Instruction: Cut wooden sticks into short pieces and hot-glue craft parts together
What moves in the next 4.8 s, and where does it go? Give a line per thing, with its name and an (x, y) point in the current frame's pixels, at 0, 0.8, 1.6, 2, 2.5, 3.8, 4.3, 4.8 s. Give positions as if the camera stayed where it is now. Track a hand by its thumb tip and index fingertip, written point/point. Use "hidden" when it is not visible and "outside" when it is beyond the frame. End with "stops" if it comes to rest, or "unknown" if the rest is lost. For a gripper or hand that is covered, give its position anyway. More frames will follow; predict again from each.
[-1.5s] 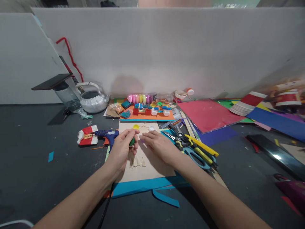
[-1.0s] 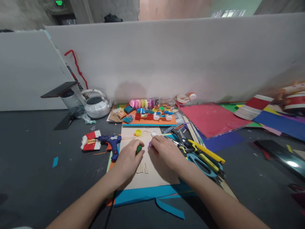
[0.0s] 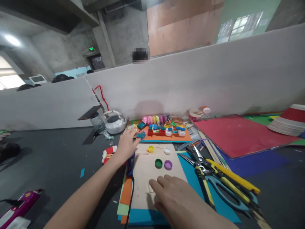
silver teapot-shaped container: (115, 123) (119, 124) (151, 128) (169, 144) (167, 148) (189, 129) (177, 138) (180, 145)
left hand: (139, 138)/(139, 134) (120, 126)/(118, 122) (140, 146)/(146, 140) (150, 163)/(163, 159) (152, 166)/(159, 163) (149, 161)/(152, 155) unknown
right hand: (160, 197)/(155, 195) (160, 197)/(159, 190) (182, 137)/(177, 129) (190, 138)/(180, 127) (174, 154)/(181, 125) (202, 126)/(190, 124) (195, 136)/(186, 125) (187, 146)/(192, 123)

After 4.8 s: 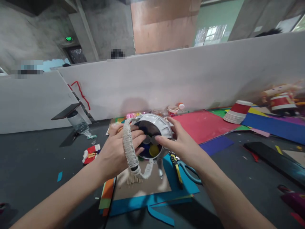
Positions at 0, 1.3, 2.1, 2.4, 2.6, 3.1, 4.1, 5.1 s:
green bottle cap: hidden (145, 136) (137, 157) (135, 162) stops
silver teapot-shaped container: (152, 135) (153, 135) (158, 131) (156, 131) (155, 133) (152, 135) (155, 134) (160, 128)
left hand: (139, 146)/(145, 140) (139, 145)/(141, 147) unknown
right hand: (157, 135)/(164, 116) (158, 131)/(165, 121) (162, 128)/(169, 116) (162, 131)/(167, 117) (161, 132)/(167, 117) (157, 135)/(163, 118) (157, 131)/(161, 123) (165, 124)/(169, 119)

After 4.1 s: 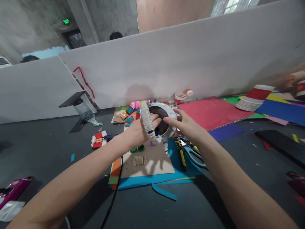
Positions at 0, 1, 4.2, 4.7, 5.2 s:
purple bottle cap: (153, 143) (153, 143) hidden (179, 116) (174, 118)
silver teapot-shaped container: (161, 120) (167, 114) (163, 121) (177, 110) (171, 112)
left hand: (154, 127)/(162, 124) (142, 130)/(141, 132) unknown
right hand: (164, 117)/(168, 109) (173, 110)/(177, 105) (166, 118)/(170, 113) (183, 107)/(185, 104) (179, 108)/(179, 106)

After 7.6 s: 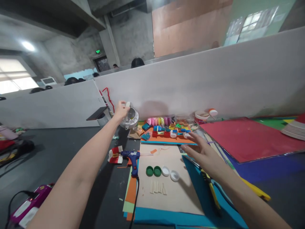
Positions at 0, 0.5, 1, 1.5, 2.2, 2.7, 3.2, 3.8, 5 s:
silver teapot-shaped container: (130, 118) (126, 123) (124, 125) stops
left hand: (129, 109)/(126, 103) (123, 110)/(121, 108) (139, 132)/(140, 126) (150, 176)/(149, 172) (150, 179)/(150, 171) (141, 169)/(136, 179) (141, 172)/(143, 167) (137, 168)/(145, 161) (147, 175)/(148, 167)
right hand: (182, 143)/(185, 131) (179, 147)/(181, 136) (175, 155)/(173, 149) (159, 178)/(157, 169) (177, 178)/(179, 174) (159, 199)/(161, 202) (162, 193)/(162, 193) (195, 177)/(194, 175) outside

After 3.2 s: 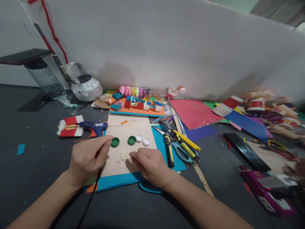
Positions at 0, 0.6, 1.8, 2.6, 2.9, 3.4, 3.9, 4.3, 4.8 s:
curved blue paper strip: (150, 189) (150, 189) (144, 185) (136, 182) (135, 181) hidden hidden hidden hidden
left hand: (110, 142)/(114, 136) (105, 138)/(116, 130) (117, 145)/(119, 136) (124, 185)/(120, 188) (125, 184)/(118, 189) (123, 183)/(118, 188) (120, 181)/(122, 181) (122, 191)/(129, 181) (97, 206)/(111, 187)
right hand: (133, 159)/(132, 158) (164, 142)/(162, 140) (138, 193)/(145, 186) (136, 187)/(135, 185) (134, 186)/(134, 187) (139, 177)/(141, 181) (142, 170)/(142, 173) (137, 198)/(134, 183) (141, 200)/(141, 179)

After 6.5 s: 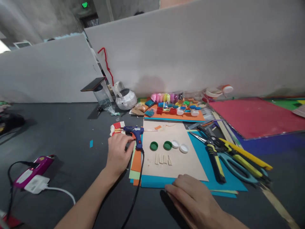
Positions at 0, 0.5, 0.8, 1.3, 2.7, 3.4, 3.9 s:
green bottle cap: (154, 146) (154, 146) (154, 146) (147, 145) (137, 151) (132, 143) (132, 141)
blue hot glue gun: (136, 133) (136, 133) (136, 133) (136, 133) (137, 129) (143, 127) (146, 127)
red and white paper cup piece: (117, 128) (117, 128) (117, 128) (117, 128) (117, 128) (117, 128) (126, 125)
left hand: (134, 142)/(133, 142) (143, 145)/(137, 144) (155, 151)/(150, 142) (150, 151)/(149, 146) (138, 156)/(135, 148) (134, 144)/(133, 141) (132, 142)/(130, 139)
right hand: (174, 194)/(167, 192) (172, 190)/(166, 189) (173, 190)/(169, 191) (177, 192)/(174, 196) (138, 139)/(141, 143) (143, 138)/(149, 140) (146, 139)/(152, 142)

